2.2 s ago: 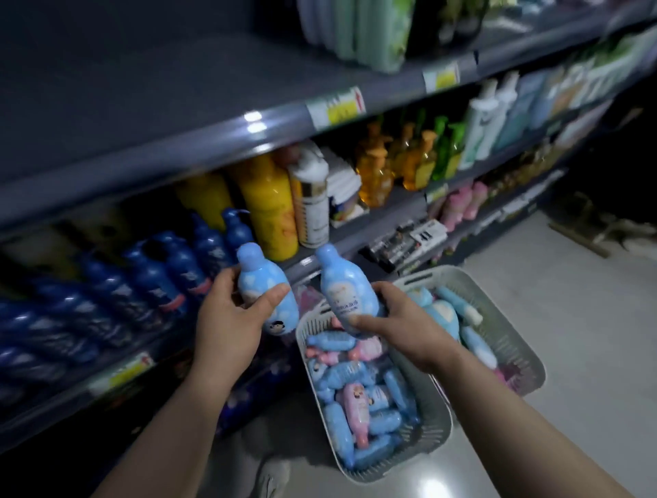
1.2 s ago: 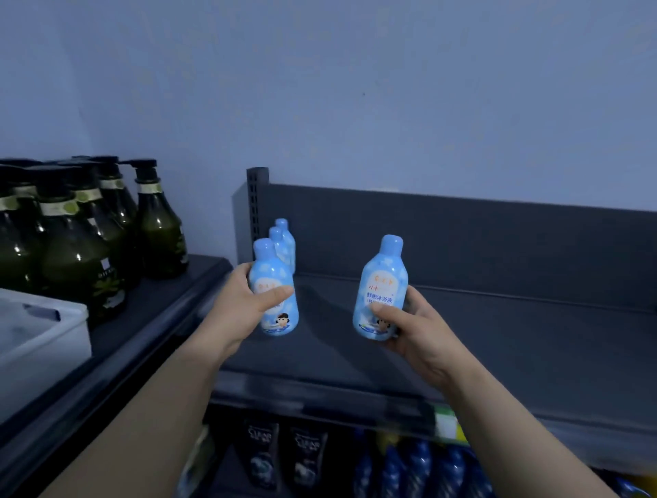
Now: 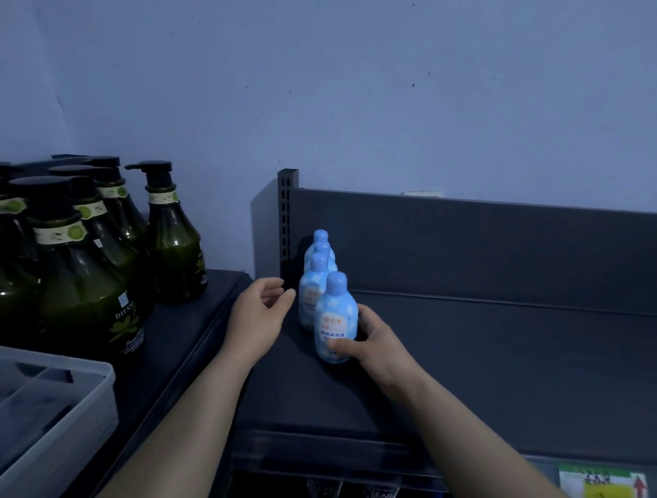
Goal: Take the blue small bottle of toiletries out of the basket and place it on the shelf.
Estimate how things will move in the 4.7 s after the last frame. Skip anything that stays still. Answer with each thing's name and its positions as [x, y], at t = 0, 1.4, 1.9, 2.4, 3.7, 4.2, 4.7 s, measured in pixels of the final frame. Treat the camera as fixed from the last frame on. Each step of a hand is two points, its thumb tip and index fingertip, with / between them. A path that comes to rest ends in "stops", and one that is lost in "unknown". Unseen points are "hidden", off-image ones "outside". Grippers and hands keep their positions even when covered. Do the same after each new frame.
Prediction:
small blue bottle: [336, 318] [315, 299] stops
left hand: [292, 292]/[284, 281] outside outside outside outside outside outside
right hand: [326, 344]/[334, 311] outside outside outside outside outside outside

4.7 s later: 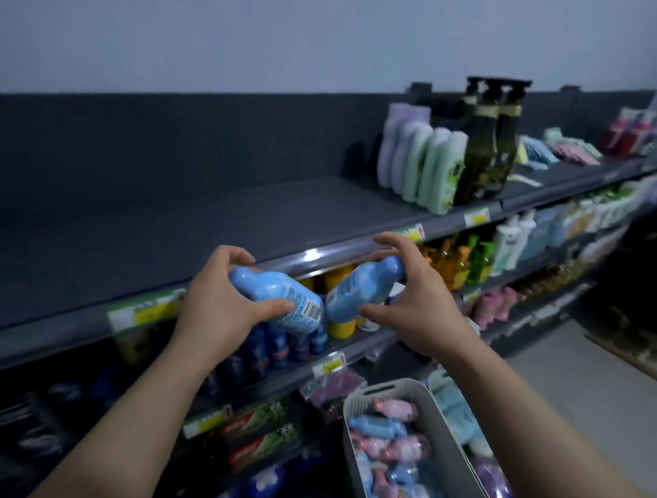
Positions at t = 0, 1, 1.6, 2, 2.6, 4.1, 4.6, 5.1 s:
small blue bottle: [279, 300] outside outside outside outside stops
small blue bottle: [362, 290] outside outside outside outside hidden hidden hidden
left hand: [295, 305]/[257, 262] outside outside outside outside [344, 367]/[343, 357] [401, 432]/[395, 430] [424, 477]/[427, 464]
right hand: [365, 309]/[371, 240] outside outside outside outside [397, 400]/[402, 373] [465, 485]/[462, 463] outside

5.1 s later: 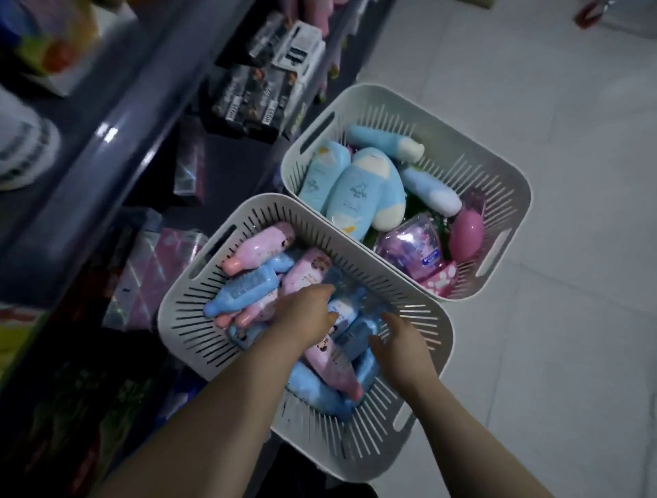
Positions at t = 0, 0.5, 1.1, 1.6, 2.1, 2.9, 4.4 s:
small blue bottle: [344, 311] [352, 315] [302, 290] [280, 296] [46, 461] hidden hidden
small blue bottle: [358, 335] [358, 335] [359, 333] [356, 302] [311, 365] hidden hidden
left hand: [336, 310]/[333, 285] [356, 316]/[351, 293] [318, 309]/[301, 267] [299, 315]/[271, 272] [139, 466]/outside unknown
right hand: [373, 335]/[380, 312] [378, 331]/[384, 314] [357, 313]/[378, 320] [352, 317]/[359, 298] [306, 374]/[297, 332] unknown

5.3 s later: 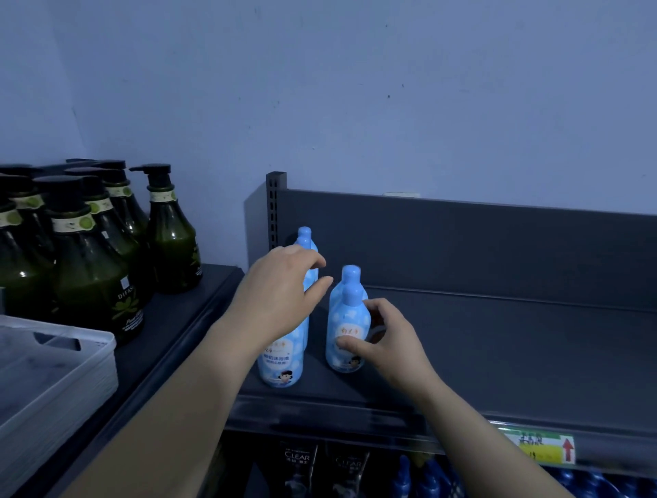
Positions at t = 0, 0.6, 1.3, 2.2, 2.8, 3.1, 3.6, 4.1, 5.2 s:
small blue bottle: outside outside outside outside outside outside outside outside [636, 380]
left hand: [331, 273]/[324, 260] [414, 305]/[404, 287] outside outside outside outside outside outside outside/[615, 347]
right hand: [338, 340]/[354, 313] [433, 340]/[443, 301] outside outside outside outside outside outside outside

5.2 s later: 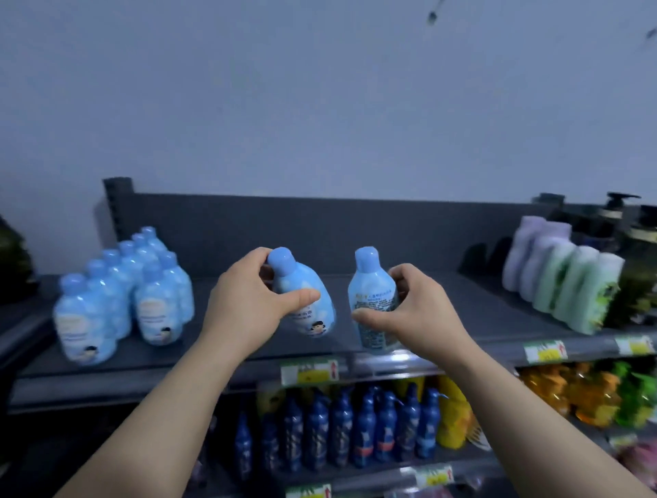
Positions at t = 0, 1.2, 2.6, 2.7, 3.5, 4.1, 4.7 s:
small blue bottle: [177, 287] [177, 287] [177, 287] [177, 287] [190, 271] [194, 266] hidden
small blue bottle: [158, 306] [158, 306] [158, 306] [158, 306] [162, 291] [165, 279] [162, 277]
small blue bottle: [303, 294] [194, 253] [193, 241] [193, 241] [193, 241] [193, 241] hidden
small blue bottle: [373, 299] [228, 258] [178, 252] [175, 249] hidden hidden hidden
left hand: [315, 294]/[289, 274] [207, 250]/[187, 234] [172, 230]/[172, 226] [169, 235]/[171, 230] [165, 267]/[172, 262] [172, 261]/[181, 252] [173, 250]/[180, 242]
right hand: [354, 315]/[381, 291] [220, 266]/[236, 255] [192, 279]/[205, 266] [197, 277]/[208, 267] [188, 281]/[185, 270] [191, 277]/[192, 266] [213, 272]/[216, 257]

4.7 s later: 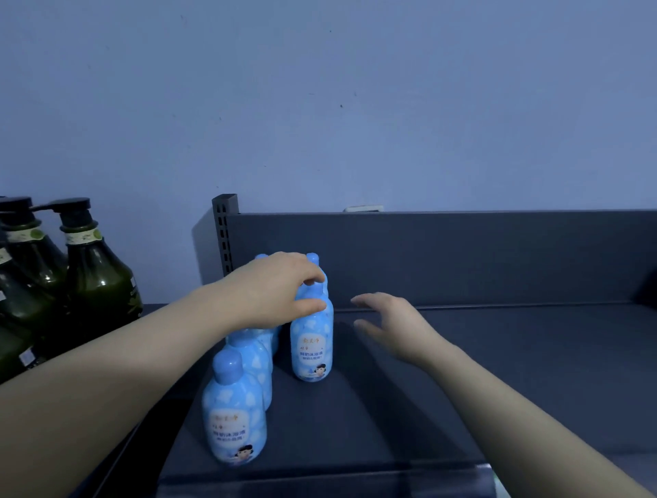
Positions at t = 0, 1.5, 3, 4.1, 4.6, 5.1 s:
small blue bottle: hidden outside outside outside outside [411, 447]
small blue bottle: hidden outside outside outside outside [577, 450]
left hand: [325, 302]/[323, 285] outside outside outside outside [437, 452]/[398, 406]
right hand: [356, 319]/[352, 296] outside outside outside outside [573, 476]/[568, 357]

